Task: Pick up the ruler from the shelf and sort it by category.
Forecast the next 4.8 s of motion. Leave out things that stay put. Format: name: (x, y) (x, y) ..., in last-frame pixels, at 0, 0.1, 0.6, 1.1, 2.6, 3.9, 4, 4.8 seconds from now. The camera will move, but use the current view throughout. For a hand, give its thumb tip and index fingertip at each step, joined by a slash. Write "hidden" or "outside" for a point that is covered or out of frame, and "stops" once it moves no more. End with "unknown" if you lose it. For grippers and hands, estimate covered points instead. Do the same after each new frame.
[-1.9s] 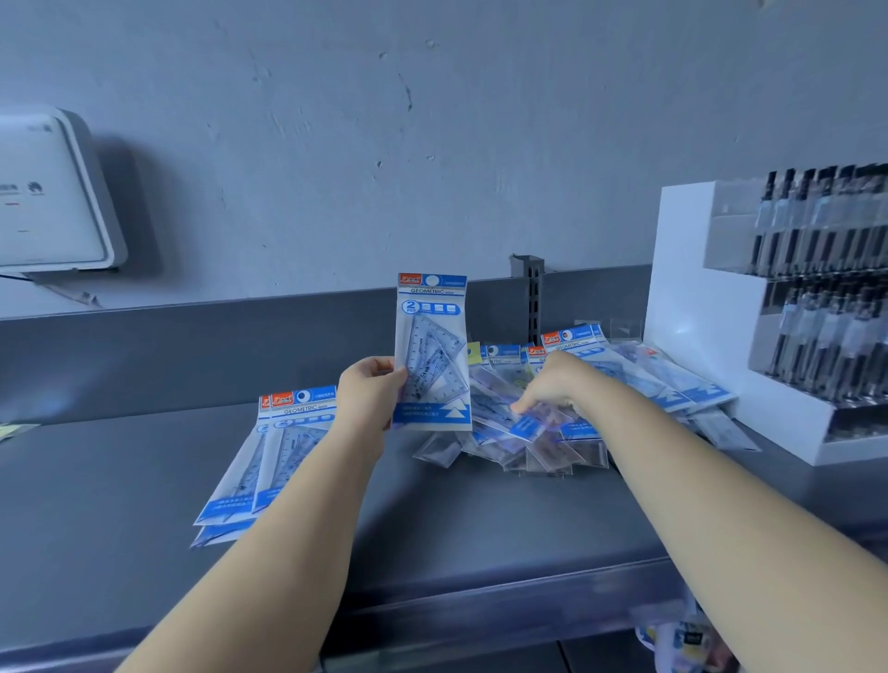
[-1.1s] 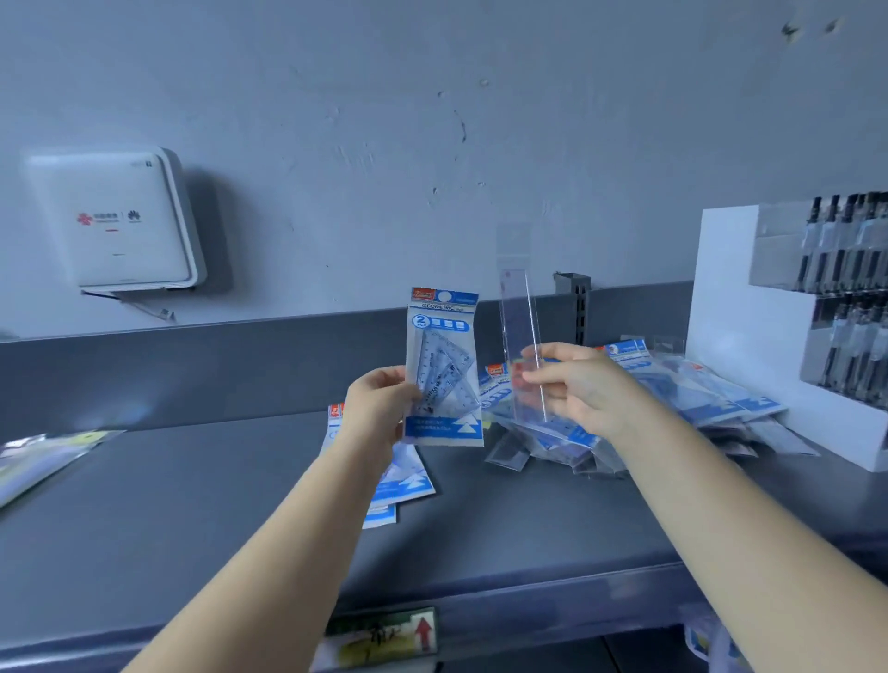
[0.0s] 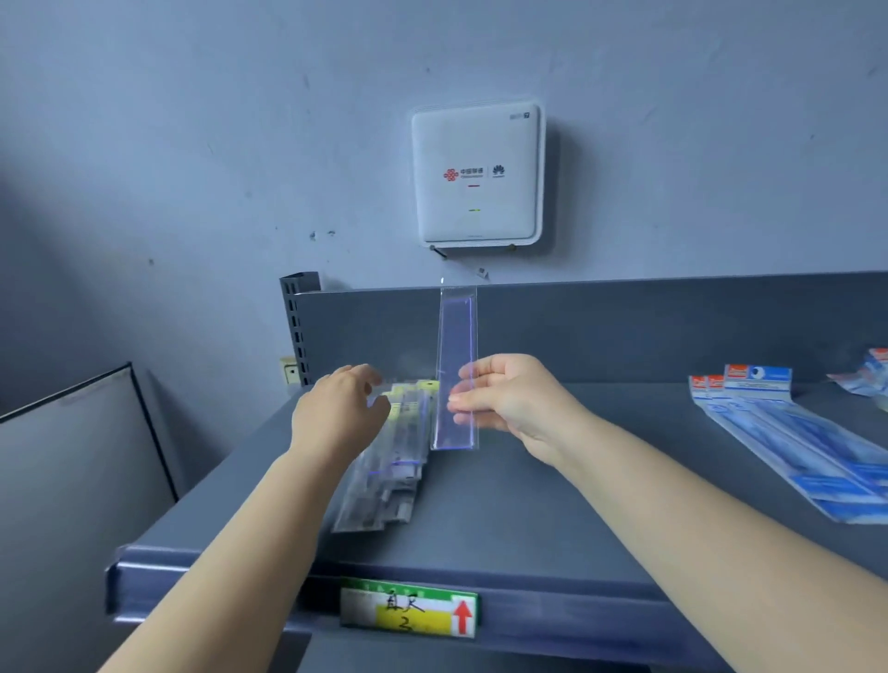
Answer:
purple ruler in clear sleeve: (457, 368) (435, 366) (429, 439) stops
blue set square pack: hidden hidden hidden hidden outside outside outside (813, 408)
left hand: (378, 388)/(378, 373) (366, 391)/(369, 374) (466, 370)/(461, 349) (849, 400)/(814, 367) outside (878, 371)/outside (873, 366)/outside (819, 392)/(769, 357)
right hand: (451, 406)/(456, 381) (422, 397)/(433, 379) (554, 372)/(559, 350) outside outside outside outside outside

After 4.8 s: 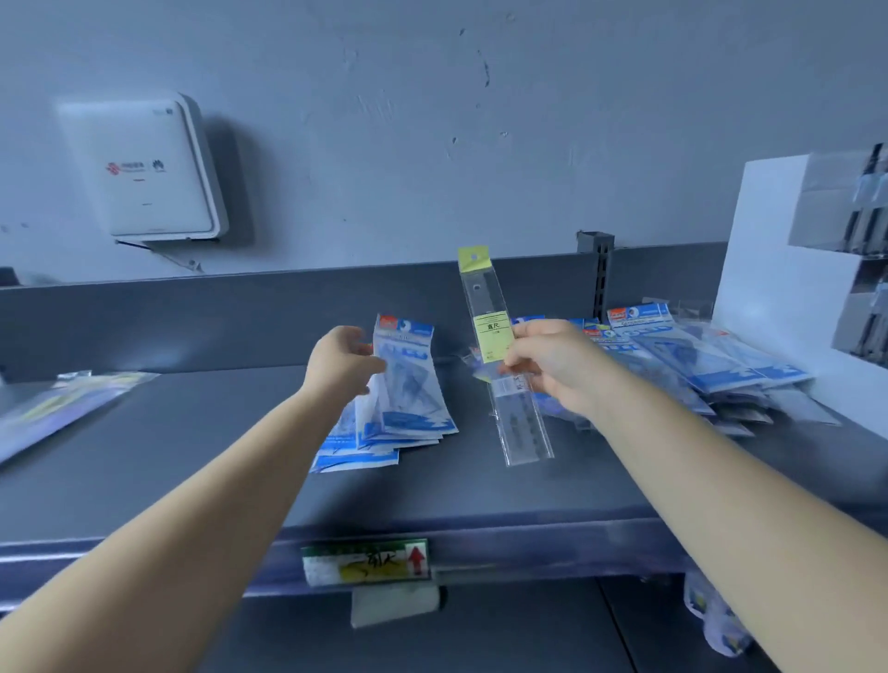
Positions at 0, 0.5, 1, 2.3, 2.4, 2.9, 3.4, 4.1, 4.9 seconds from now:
blue set square pack: (409, 379) (413, 399) stops
long clear ruler with yellow label: (501, 355) (339, 382) (104, 388) (23, 428) stops
blue set square pack: (680, 350) (680, 350) (680, 350) (680, 350) (680, 350) (680, 350) (675, 348) (621, 315) (459, 308)
clear ruler in plastic sleeve: hidden hidden hidden hidden hidden hidden hidden (496, 375) (372, 354)
left hand: (382, 365)/(367, 337) (224, 396)/(225, 374) outside (267, 362)/(274, 340) (326, 363)/(334, 339) (585, 370)/(576, 341) (578, 374)/(553, 366) (526, 378)/(477, 391) (370, 354)/(366, 343)
right hand: (510, 364)/(489, 343) (339, 396)/(327, 372) (85, 405)/(89, 382) (311, 373)/(322, 350) (371, 372)/(381, 345) (649, 371)/(651, 345) (675, 373)/(706, 339) (646, 329)/(644, 318) (459, 345)/(464, 324)

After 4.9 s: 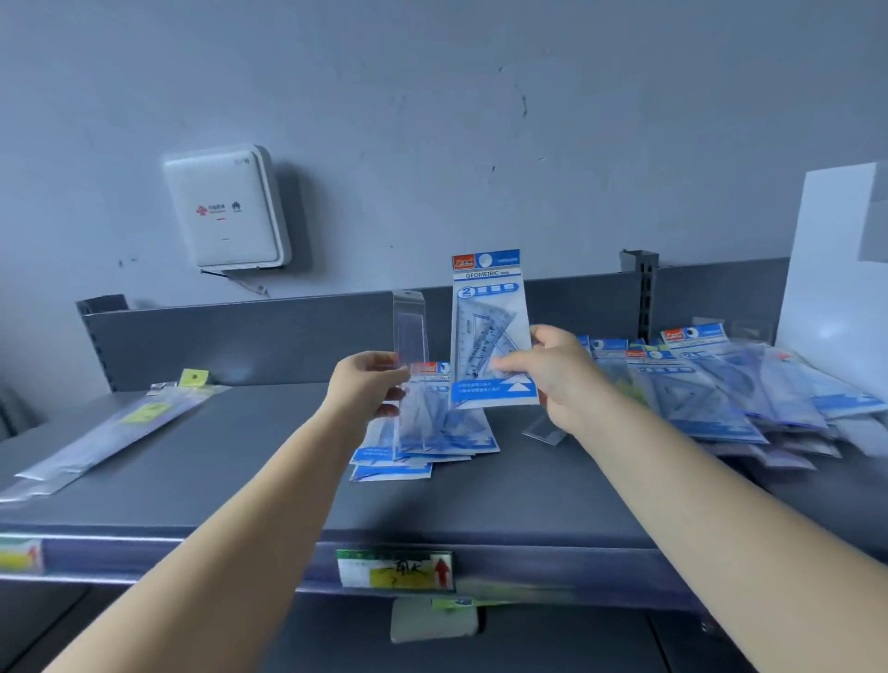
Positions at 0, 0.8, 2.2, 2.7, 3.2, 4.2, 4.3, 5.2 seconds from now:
blue set square pack: (491, 329) (437, 418) (437, 418) (437, 418) (437, 418) (437, 418) (437, 418) hidden
clear ruler in plastic sleeve: (409, 372) (153, 378) hidden hidden hidden hidden hidden hidden
blue set square pack: (680, 395) (680, 395) (680, 395) (680, 395) (674, 400) (450, 335) (417, 357) (391, 402)
purple ruler in clear sleeve: hidden hidden hidden (757, 377) (781, 376) (525, 326) (480, 328) (95, 373)
left hand: (408, 372)/(404, 361) (150, 380)/(146, 372) (447, 387)/(452, 365) (675, 394)/(656, 380) (694, 393)/(622, 378) (449, 332)/(441, 329) (411, 338)/(399, 338) (83, 402)/(90, 384)
right hand: (490, 364)/(495, 344) (210, 390)/(218, 374) (496, 396)/(502, 381) (766, 398)/(775, 392) (780, 406)/(817, 402) (528, 369)/(527, 352) (490, 374)/(487, 357) (106, 408)/(124, 390)

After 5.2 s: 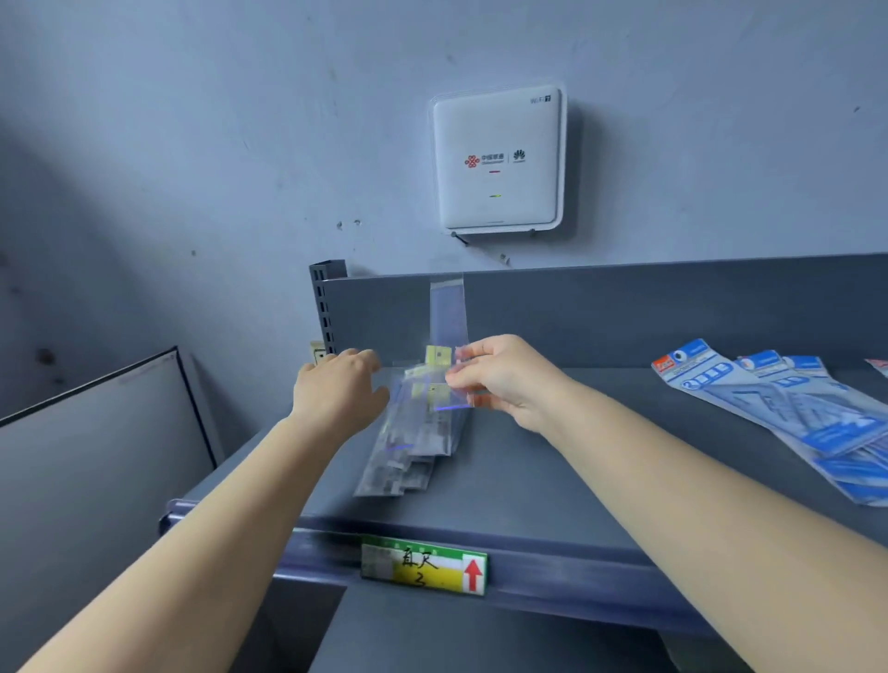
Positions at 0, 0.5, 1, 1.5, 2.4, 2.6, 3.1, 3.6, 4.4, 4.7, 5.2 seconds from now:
purple ruler in clear sleeve: (448, 344) (456, 377) (465, 413) hidden hidden hidden hidden hidden hidden hidden hidden
short clear ruler with yellow label: outside outside outside outside outside outside outside (653, 345) (432, 399) stops
short clear ruler with yellow label: outside outside outside outside outside outside outside (719, 337) (458, 331) (457, 399) (457, 399)
left hand: (382, 378)/(376, 357) (483, 367)/(475, 351) (815, 375)/(797, 350) outside outside outside outside (659, 375)/(669, 343) (393, 366)/(389, 343) (409, 375)/(409, 355) (677, 364)/(660, 341)
right hand: (451, 388)/(449, 367) (563, 363)/(560, 347) outside outside outside outside outside (732, 372)/(739, 351) (448, 356)/(456, 341) (500, 346)/(500, 336) (777, 371)/(767, 353)

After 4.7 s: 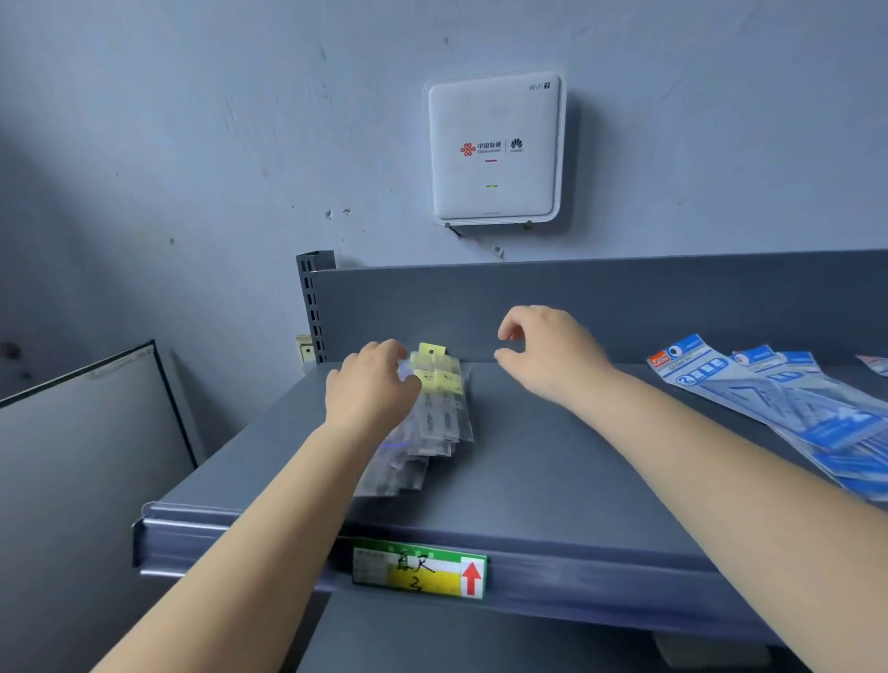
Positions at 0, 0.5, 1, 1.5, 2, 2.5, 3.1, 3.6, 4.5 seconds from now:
blue set square pack: outside outside outside outside outside outside (873, 316) (799, 387) (799, 387)
purple ruler in clear sleeve: hidden hidden hidden outside outside outside outside (763, 354) (446, 417)
left hand: (404, 369)/(403, 349) (682, 359)/(663, 335) outside outside outside outside (875, 357)/outside (623, 363)/(610, 339) (366, 373)/(370, 362)
right hand: (500, 340)/(499, 330) (784, 366)/(772, 348) outside outside outside outside outside (770, 371)/(759, 349) (426, 369)/(436, 350)

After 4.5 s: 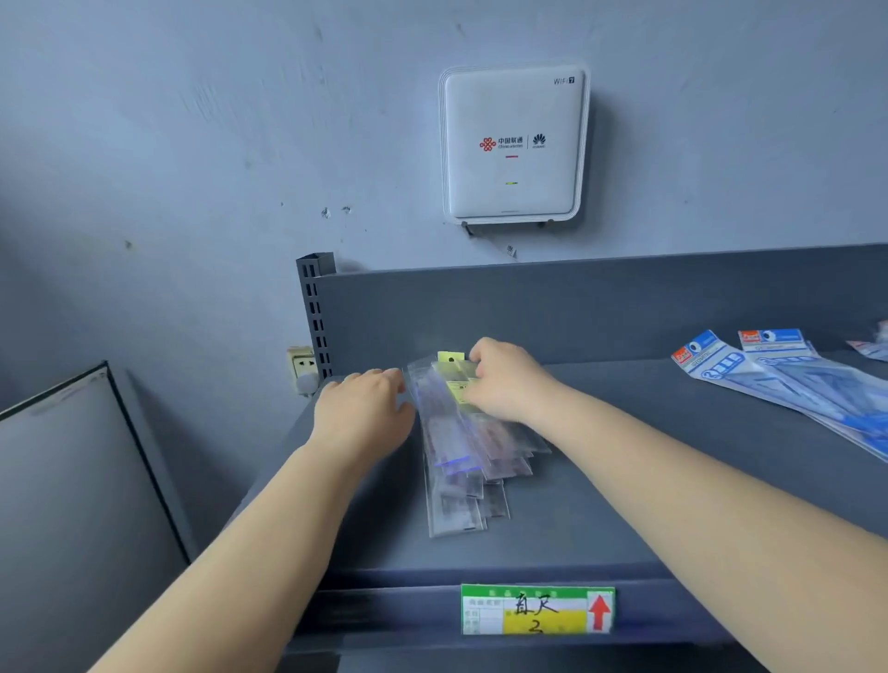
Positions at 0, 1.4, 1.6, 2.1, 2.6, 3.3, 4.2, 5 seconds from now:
clear ruler with blue pattern: hidden hidden hidden hidden outside outside (689, 419) (479, 376)
purple ruler in clear sleeve: hidden outside outside outside outside outside (802, 376) (569, 350)
left hand: (400, 389)/(399, 376) outside outside outside outside outside (683, 363)/(686, 384) (471, 325)/(474, 345)
right hand: (469, 381)/(472, 359) outside outside outside outside outside (746, 406)/(753, 381) (556, 378)/(546, 355)

